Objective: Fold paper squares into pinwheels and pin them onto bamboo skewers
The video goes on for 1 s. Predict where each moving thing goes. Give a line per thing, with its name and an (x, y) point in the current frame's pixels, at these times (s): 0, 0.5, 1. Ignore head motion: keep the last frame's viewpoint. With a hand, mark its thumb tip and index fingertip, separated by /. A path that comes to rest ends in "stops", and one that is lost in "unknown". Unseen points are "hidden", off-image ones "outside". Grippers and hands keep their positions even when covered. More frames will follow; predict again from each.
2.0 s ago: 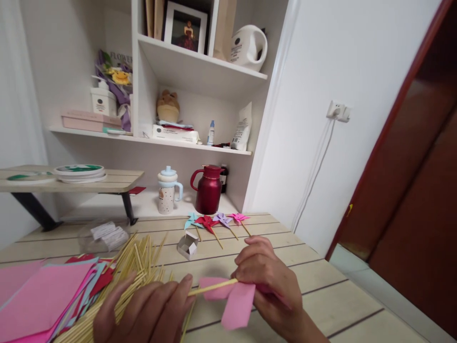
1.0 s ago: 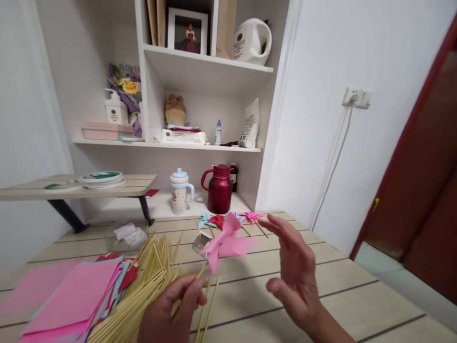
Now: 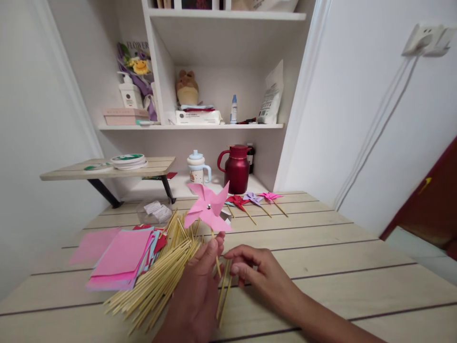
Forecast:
left hand: (221, 238)/(221, 237) (227, 243)/(229, 243) (225, 242)/(232, 243)
right hand: (230, 266)/(225, 264) (223, 278)/(230, 288) (231, 259)/(231, 285)

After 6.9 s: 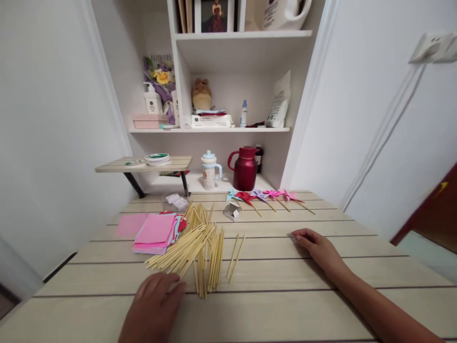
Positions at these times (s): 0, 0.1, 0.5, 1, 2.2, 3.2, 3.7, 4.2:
left hand: (177, 297)/(187, 290) (163, 292)/(172, 282) (147, 244)/(148, 232) (161, 241)/(165, 231) (160, 245)/(163, 236) (156, 235)/(152, 241) (152, 237)/(153, 232) (159, 243)/(162, 240)

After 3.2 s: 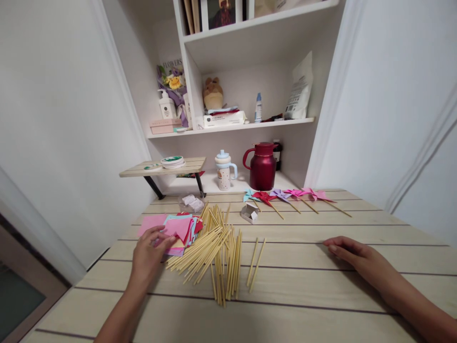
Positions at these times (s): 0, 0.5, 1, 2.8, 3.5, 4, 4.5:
pink paper square with diagonal slits: (177, 229) (178, 232) (176, 230) (176, 231) (176, 230) (171, 214) (277, 222)
left hand: (173, 235)/(170, 241) (170, 237)/(171, 232) (176, 243)/(180, 240) (179, 245)/(180, 245) (177, 243)/(180, 245) (170, 218)/(172, 220) (267, 230)/(272, 230)
right hand: (329, 247)/(324, 248) (328, 246)/(324, 248) (329, 248)/(324, 248) (330, 247)/(326, 247) (329, 247)/(324, 248) (331, 241)/(327, 239) (290, 210)/(282, 214)

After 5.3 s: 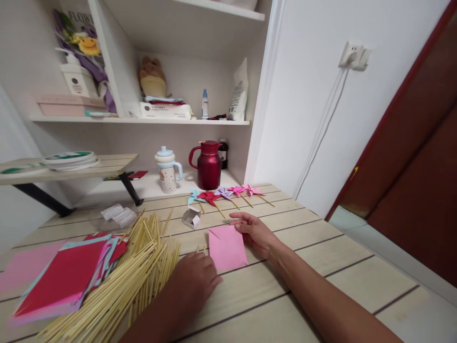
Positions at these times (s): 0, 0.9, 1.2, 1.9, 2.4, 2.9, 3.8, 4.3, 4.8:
pink paper square with diagonal slits: (227, 247) (231, 242) (228, 247) (206, 248) (207, 250) (192, 236) (199, 241) stops
pair of bamboo skewers: (199, 259) (172, 303) hidden hidden hidden hidden hidden hidden hidden
left hand: (220, 278)/(214, 285) (187, 259)/(189, 264) (199, 237)/(191, 221) (206, 243)/(207, 240) (210, 246)/(213, 244) (192, 237)/(191, 227) (201, 240)/(205, 231) (199, 237)/(205, 231) (200, 237)/(210, 232)
right hand: (234, 227)/(233, 217) (239, 221)/(239, 213) (237, 225)/(235, 214) (222, 248)/(217, 239) (218, 252)/(216, 236) (220, 253)/(220, 223) (216, 254)/(212, 258) (220, 248)/(215, 245) (217, 253)/(215, 257)

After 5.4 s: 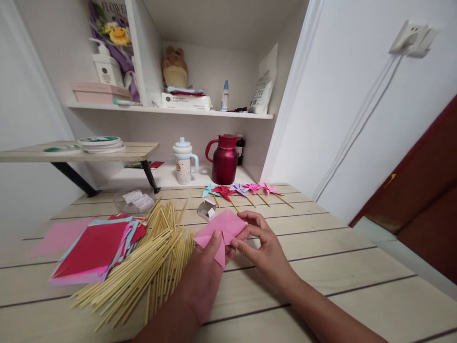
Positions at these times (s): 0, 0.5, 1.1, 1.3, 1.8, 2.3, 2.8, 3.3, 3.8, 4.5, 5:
pink paper square with diagonal slits: (222, 234) (220, 234) (235, 242) (243, 232) (242, 234) (241, 233) (238, 237) (234, 238) (235, 239) stops
right hand: (233, 239)/(238, 246) (236, 240)/(244, 207) (240, 234)/(242, 236) (249, 223)/(244, 221) (247, 227)/(244, 226) (246, 227)/(243, 224) (244, 228)/(244, 230) (240, 232)/(240, 234) (244, 230)/(240, 243) (242, 234)/(237, 236) (240, 237)/(237, 239)

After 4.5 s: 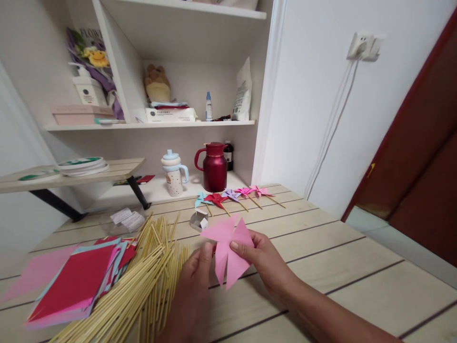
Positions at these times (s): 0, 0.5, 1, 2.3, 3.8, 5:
pink paper square with diagonal slits: (228, 247) (228, 250) (225, 251) (206, 245) (213, 245) (224, 248)
left hand: (215, 242)/(227, 250) (227, 252)/(230, 258) (223, 251)/(225, 259) (204, 243)/(205, 245) (213, 249)/(218, 252) (222, 255)/(226, 260)
right hand: (231, 244)/(229, 247) (230, 247)/(229, 249) (228, 250)/(227, 252) (226, 272)/(232, 224) (224, 253)/(227, 261) (228, 261)/(225, 236)

